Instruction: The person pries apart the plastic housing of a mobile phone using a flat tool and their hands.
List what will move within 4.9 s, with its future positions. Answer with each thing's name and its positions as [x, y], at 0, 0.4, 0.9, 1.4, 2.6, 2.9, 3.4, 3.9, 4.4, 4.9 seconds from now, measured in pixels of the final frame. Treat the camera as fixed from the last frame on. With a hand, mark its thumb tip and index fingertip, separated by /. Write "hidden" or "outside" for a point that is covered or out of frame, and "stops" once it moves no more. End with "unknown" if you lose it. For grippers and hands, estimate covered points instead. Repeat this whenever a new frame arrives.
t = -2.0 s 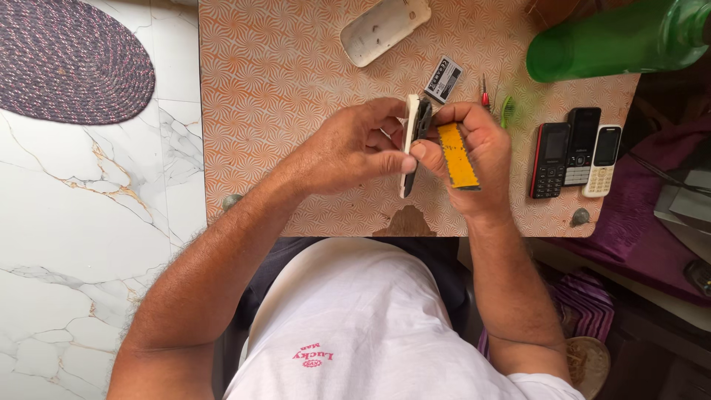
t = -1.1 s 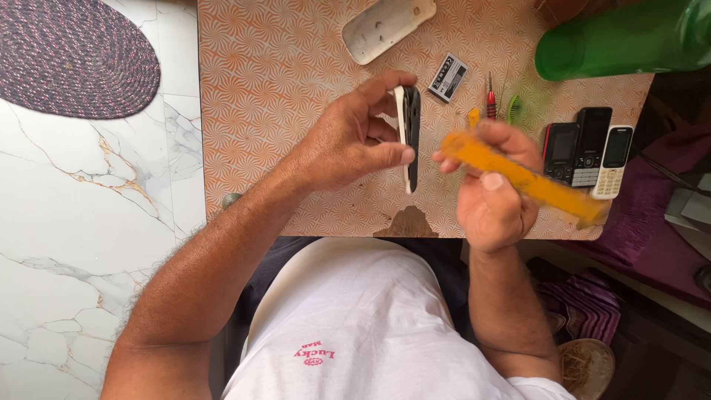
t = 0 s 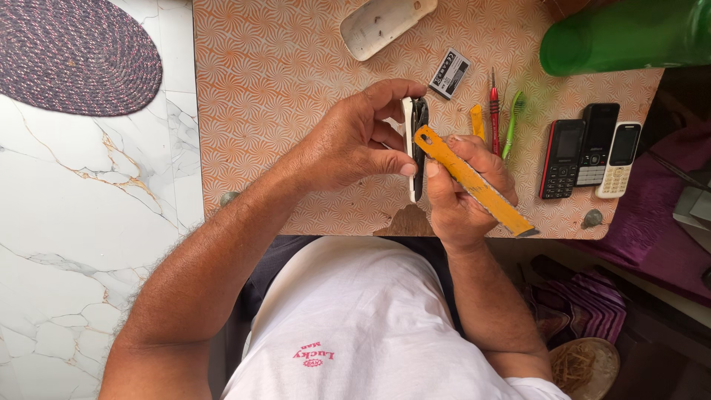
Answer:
white keypad phone body: [410, 148] [408, 146] [411, 144] [408, 143] [397, 134] stops
black plastic phone housing frame: [420, 147] [418, 146] [422, 144] [420, 143] [409, 134] [406, 142] [406, 138] stops
long yellow flat blade tool: [475, 181] [473, 178] [488, 175] [479, 202] [463, 199] [471, 210] [472, 212] [466, 200] [465, 204] [472, 215]
left hand: [415, 174]/[422, 88] [414, 172]/[420, 86] [415, 167]/[423, 82] [413, 173]/[426, 84] [384, 143]/[416, 83] [380, 143]/[415, 83] [382, 136]/[411, 77] [389, 133]/[412, 79] stops
right hand: [438, 162]/[458, 146] [436, 160]/[454, 144] [450, 167]/[470, 145] [445, 182]/[466, 163] [405, 173]/[443, 153] [427, 188]/[454, 165] [440, 188]/[439, 171] [433, 178]/[433, 163] [435, 183]/[437, 167] [441, 190]/[448, 180]

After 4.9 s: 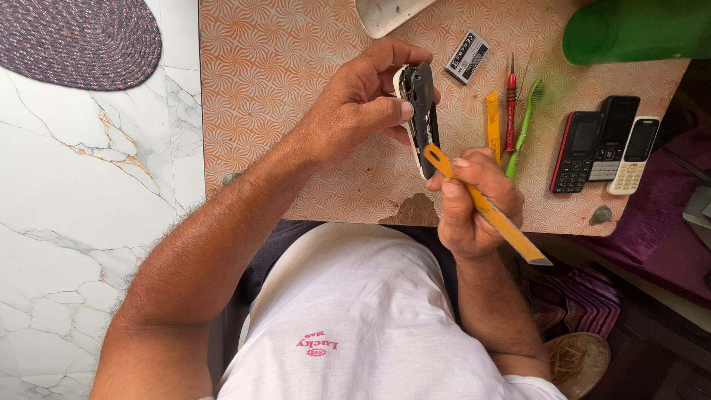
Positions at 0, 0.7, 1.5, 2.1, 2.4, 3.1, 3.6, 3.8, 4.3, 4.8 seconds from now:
white keypad phone body: [410, 120] [413, 101] [412, 95] [423, 110] [428, 110] [409, 92] [412, 96] [428, 129] [440, 109] [454, 108]
black plastic phone housing frame: [422, 119] [427, 101] [421, 93] [435, 111] [440, 109] [423, 94] [429, 98] [447, 133] [453, 109] [470, 113]
long yellow flat blade tool: [487, 204] [493, 156] [470, 168] [499, 164] [521, 118] [531, 126] [526, 163] [508, 148] [505, 144] [513, 150]
left hand: [403, 111]/[425, 56] [410, 105]/[424, 42] [426, 133]/[411, 22] [433, 156]/[433, 40] [423, 154]/[440, 66] [415, 132]/[419, 49] [414, 130]/[430, 70] [422, 133]/[451, 115] [427, 146]/[456, 126] [421, 151]/[461, 130]
right hand: [455, 178]/[463, 168] [421, 155]/[476, 117] [411, 156]/[466, 125] [476, 157]/[494, 113] [442, 114]/[501, 65] [518, 123]/[521, 82] [516, 155]/[508, 116] [487, 138]/[471, 108] [455, 151]/[462, 103] [452, 145]/[483, 98]

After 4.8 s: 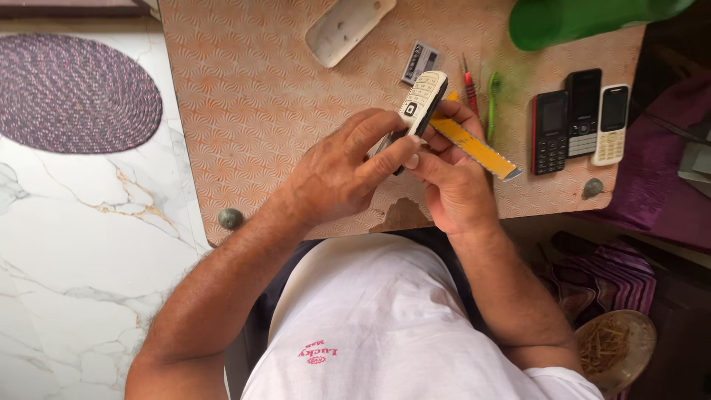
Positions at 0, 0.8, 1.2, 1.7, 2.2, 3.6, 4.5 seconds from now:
white keypad phone body: [409, 120] [381, 155] [383, 157] [380, 154] [375, 154] [386, 163] [384, 159]
black plastic phone housing frame: [424, 122] [389, 152] [392, 156] [390, 157] [390, 149] [401, 159] [403, 155]
long yellow flat blade tool: [474, 148] [447, 162] [453, 163] [481, 182] [492, 186] [511, 160] [502, 173]
left hand: [388, 164]/[414, 140] [394, 157]/[389, 97] [397, 169]/[385, 104] [395, 180]/[383, 117] [391, 179]/[380, 119] [401, 178]/[388, 126] [401, 169]/[387, 118]
right hand: [414, 154]/[439, 104] [394, 192]/[419, 127] [400, 192]/[424, 129] [450, 171]/[445, 148] [455, 176]/[446, 165] [438, 161]/[454, 144] [434, 155]/[449, 143]

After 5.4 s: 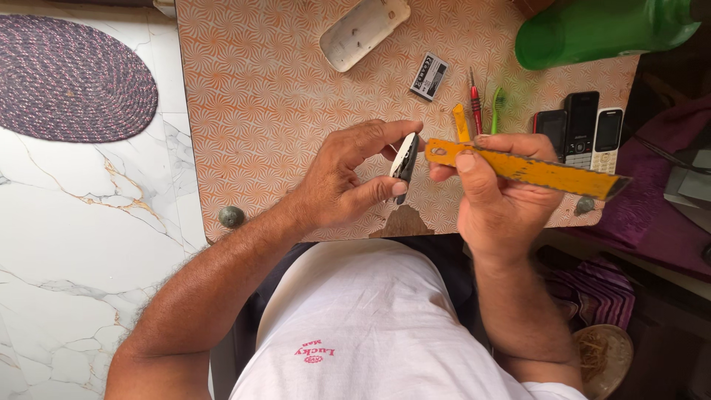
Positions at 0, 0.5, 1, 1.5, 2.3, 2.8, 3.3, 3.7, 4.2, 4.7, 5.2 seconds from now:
white keypad phone body: [402, 162] [401, 160] [398, 158] [386, 139] [390, 142] [389, 143] [384, 139] [364, 122] [354, 123] [362, 129] [294, 87]
black plastic phone housing frame: [410, 167] [406, 166] [403, 161] [391, 146] [392, 146] [393, 146] [400, 142] [433, 124] [408, 168] [411, 157] [376, 156]
long yellow flat blade tool: [527, 170] [503, 166] [530, 164] [446, 168] [454, 154] [453, 151] [461, 154] [489, 143] [439, 135] [430, 133] [398, 136]
left hand: [410, 196]/[416, 125] [409, 196]/[414, 120] [404, 190]/[411, 122] [392, 166]/[394, 101] [392, 171]/[398, 105] [394, 178]/[397, 111] [380, 164]/[387, 96] [347, 130]/[354, 73] [332, 128]/[334, 57] [340, 135]/[341, 68] [246, 87]/[250, 22]
right hand: [469, 156]/[485, 149] [451, 152]/[473, 140] [481, 151]/[484, 142] [394, 184]/[420, 130] [401, 181]/[423, 130] [400, 179]/[421, 127] [407, 184]/[430, 129] [446, 161]/[450, 129] [418, 156]/[417, 146] [414, 150]/[423, 131] [405, 164]/[395, 124]

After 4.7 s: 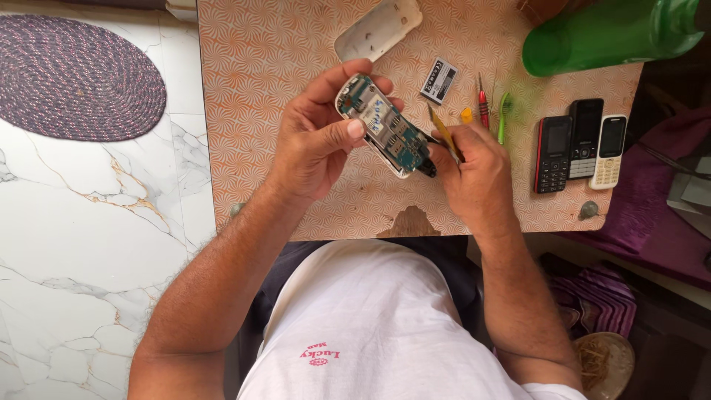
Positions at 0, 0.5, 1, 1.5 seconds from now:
white keypad phone body: [382, 126] [318, 82] [372, 92] [393, 137]
black plastic phone housing frame: [433, 153] [400, 151] [380, 120] [380, 120]
long yellow flat blade tool: [444, 133] [413, 136] [476, 96] [466, 108]
left hand: [362, 131]/[364, 65] [273, 79]/[279, 17] [351, 112]/[331, 45] [348, 96]/[389, 109]
right hand: [428, 150]/[437, 132] [419, 163]/[412, 123] [434, 132]/[439, 85] [433, 141]/[424, 91]

